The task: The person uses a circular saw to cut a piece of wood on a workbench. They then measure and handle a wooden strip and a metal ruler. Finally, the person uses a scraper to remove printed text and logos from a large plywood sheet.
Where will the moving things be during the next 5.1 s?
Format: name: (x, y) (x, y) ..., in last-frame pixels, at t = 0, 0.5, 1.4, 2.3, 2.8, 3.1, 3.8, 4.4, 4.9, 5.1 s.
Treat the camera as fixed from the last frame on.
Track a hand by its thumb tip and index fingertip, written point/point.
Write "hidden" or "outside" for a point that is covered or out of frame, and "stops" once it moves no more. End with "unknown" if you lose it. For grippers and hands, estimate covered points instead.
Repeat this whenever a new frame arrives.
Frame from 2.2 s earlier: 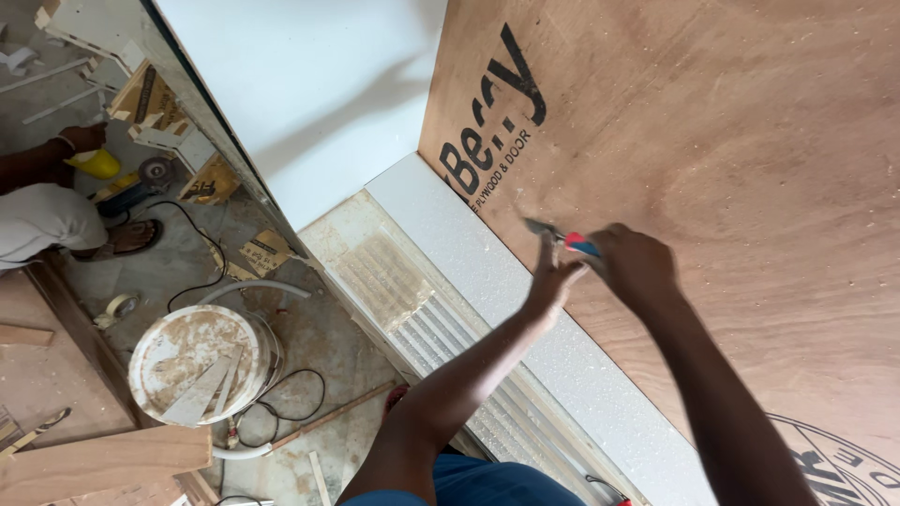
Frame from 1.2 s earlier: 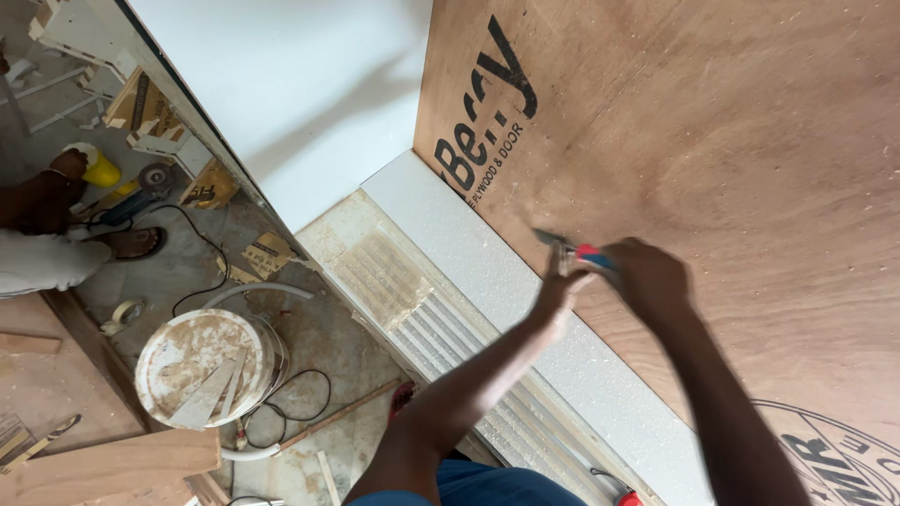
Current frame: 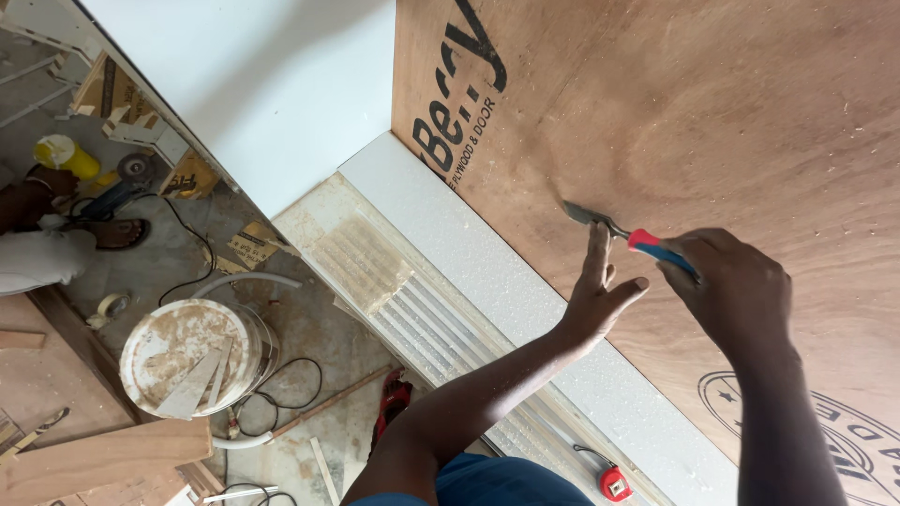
chisel with red and blue handle: (629, 236) (613, 237) (545, 213) (532, 229) (608, 244) (576, 263) (726, 363) (832, 359) (834, 338) (838, 343)
left hand: (644, 282)/(594, 223) (630, 282)/(583, 224) (572, 232)/(523, 207) (551, 249)/(519, 219) (634, 288)/(585, 230) (604, 288)/(567, 248) (734, 346)/(741, 281) (827, 373)/outside (824, 356)/outside (838, 359)/outside
right hand: (660, 265)/(673, 250) (645, 263)/(653, 249) (564, 232)/(572, 215) (546, 243)/(551, 231) (636, 259)/(645, 245) (596, 279)/(604, 267) (688, 391)/(728, 375) (741, 364)/(825, 368) (742, 358)/(823, 347) (745, 355)/(836, 346)

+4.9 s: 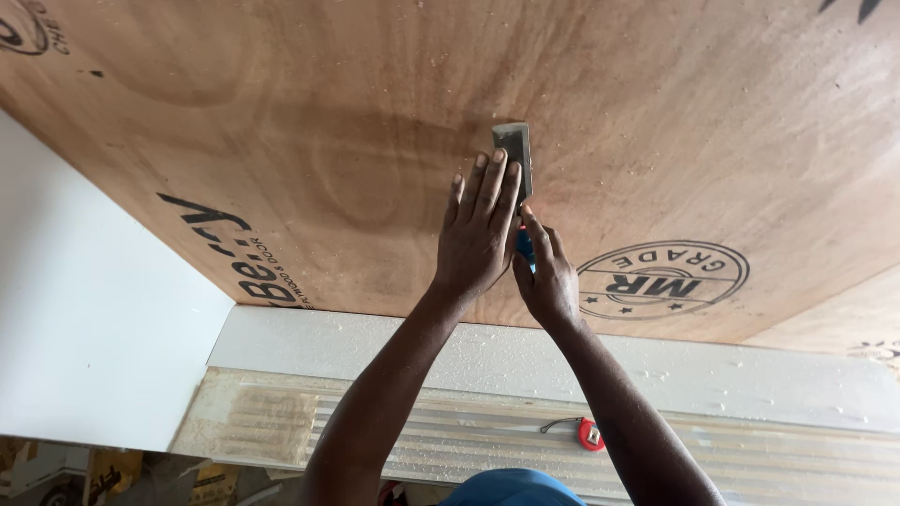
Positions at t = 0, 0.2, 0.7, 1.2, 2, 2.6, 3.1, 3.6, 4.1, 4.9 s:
chisel with red and blue handle: (520, 204) (520, 205) (515, 188) (514, 180) (506, 101) (511, 50) (496, 68) (542, 119) (584, 127) (690, 128)
left hand: (519, 218)/(513, 171) (521, 213)/(515, 165) (513, 200)/(507, 151) (515, 192)/(505, 139) (507, 101)/(492, 22) (515, 45)/outside (495, 58)/outside (544, 121)/(557, 52) (590, 136)/(604, 67) (685, 160)/(715, 84)
right hand: (520, 256)/(532, 212) (514, 253)/(530, 206) (514, 245)/(527, 192) (515, 235)/(526, 182) (511, 160)/(519, 94) (518, 127)/(530, 50) (496, 149)/(511, 74) (513, 184)/(548, 112) (551, 186)/(592, 115) (649, 202)/(706, 127)

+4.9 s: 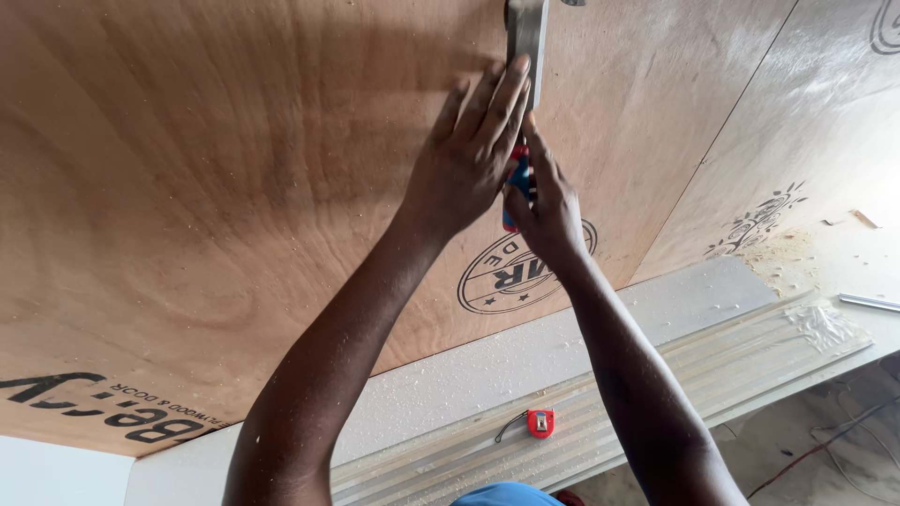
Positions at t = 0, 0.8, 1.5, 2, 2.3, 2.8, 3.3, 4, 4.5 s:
chisel with red and blue handle: (523, 121) (559, 72) (575, 46) outside outside outside (504, 0) outside outside
left hand: (528, 147)/(527, 83) (553, 98)/(576, 23) (550, 65)/outside outside outside outside outside outside outside
right hand: (515, 189)/(535, 118) (540, 121)/(573, 65) (559, 96)/(587, 40) outside outside outside (513, 35)/outside outside outside

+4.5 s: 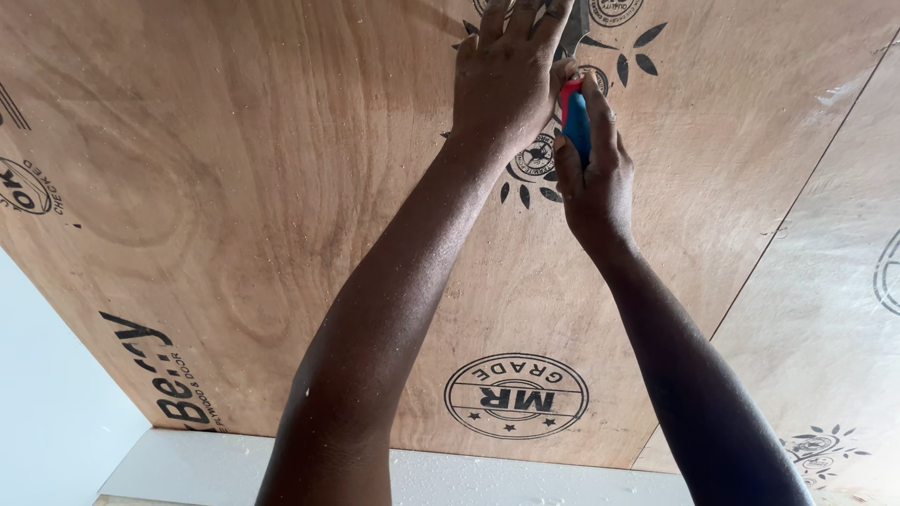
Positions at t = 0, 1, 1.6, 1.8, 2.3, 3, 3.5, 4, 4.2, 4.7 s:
chisel with red and blue handle: (570, 67) (513, 340) (550, 415) (550, 414) (552, 386) (552, 487) (546, 495) (546, 497) (537, 496) outside
left hand: (570, 62)/outside (505, 371)/(481, 299) (536, 445)/(529, 387) (540, 442)/(527, 385) (523, 400)/(521, 362) outside/(498, 467) outside/(509, 493) outside/(511, 495) outside/(501, 501) outside
right hand: (558, 132)/(591, 77) (525, 397)/(543, 354) (552, 471)/(577, 435) (553, 470)/(576, 431) (568, 446)/(582, 412) outside/(589, 482) outside/(575, 482) outside/(579, 483) (571, 503)/(564, 481) outside/(538, 504)

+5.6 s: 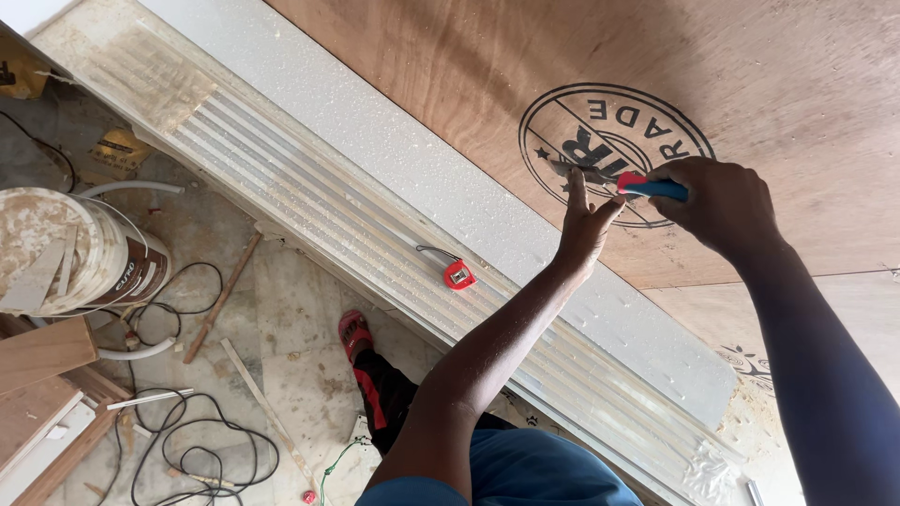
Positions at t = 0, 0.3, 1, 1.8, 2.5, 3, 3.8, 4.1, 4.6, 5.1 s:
chisel with red and blue handle: (616, 180) (618, 186) (621, 197) (579, 215) (570, 217) (573, 201) (580, 184) (581, 185) (599, 177) (598, 176)
left hand: (624, 199)/(575, 170) (627, 201)/(581, 170) (623, 211)/(579, 178) (579, 228)/(544, 200) (581, 241)/(551, 206) (586, 226)/(555, 199) (598, 207)/(563, 183) (605, 197)/(566, 179) (627, 189)/(584, 171) (626, 182)/(583, 170)
right hand: (652, 202)/(658, 185) (656, 209)/(662, 189) (653, 221)/(659, 199) (602, 235)/(608, 217) (592, 236)/(596, 222) (592, 217)/(599, 200) (602, 198)/(603, 181) (600, 195)/(602, 177) (621, 187)/(623, 168) (619, 182)/(621, 163)

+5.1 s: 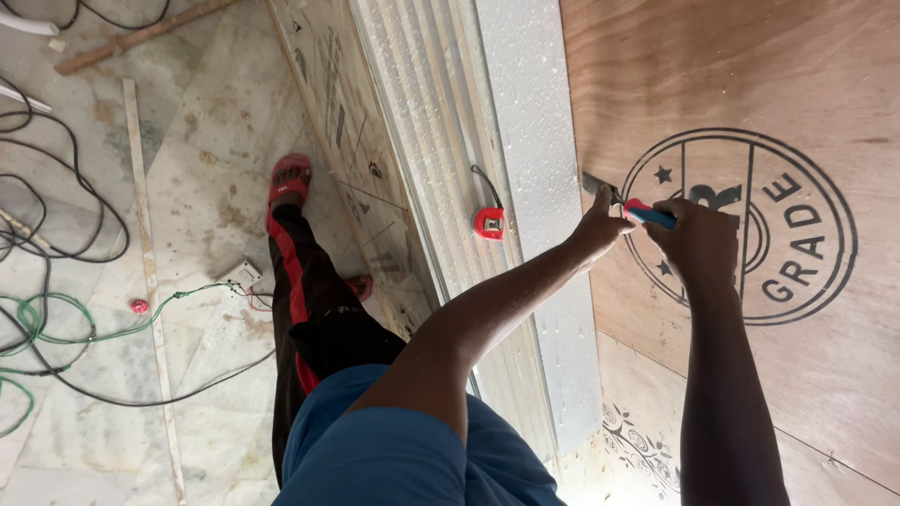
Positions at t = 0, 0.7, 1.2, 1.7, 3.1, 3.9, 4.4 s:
chisel with red and blue handle: (624, 204) (628, 194) (626, 190) (757, 196) (710, 125) (742, 109) outside
left hand: (637, 224)/(606, 185) (640, 212)/(607, 181) (643, 204)/(606, 169) (744, 255)/(734, 173) (705, 169)/(694, 97) (740, 93)/(698, 50) outside
right hand: (649, 225)/(661, 210) (650, 216)/(660, 200) (647, 211)/(656, 200) (789, 252)/(826, 234) (728, 171)/(758, 152) (753, 167)/(781, 153) (753, 60)/(794, 29)

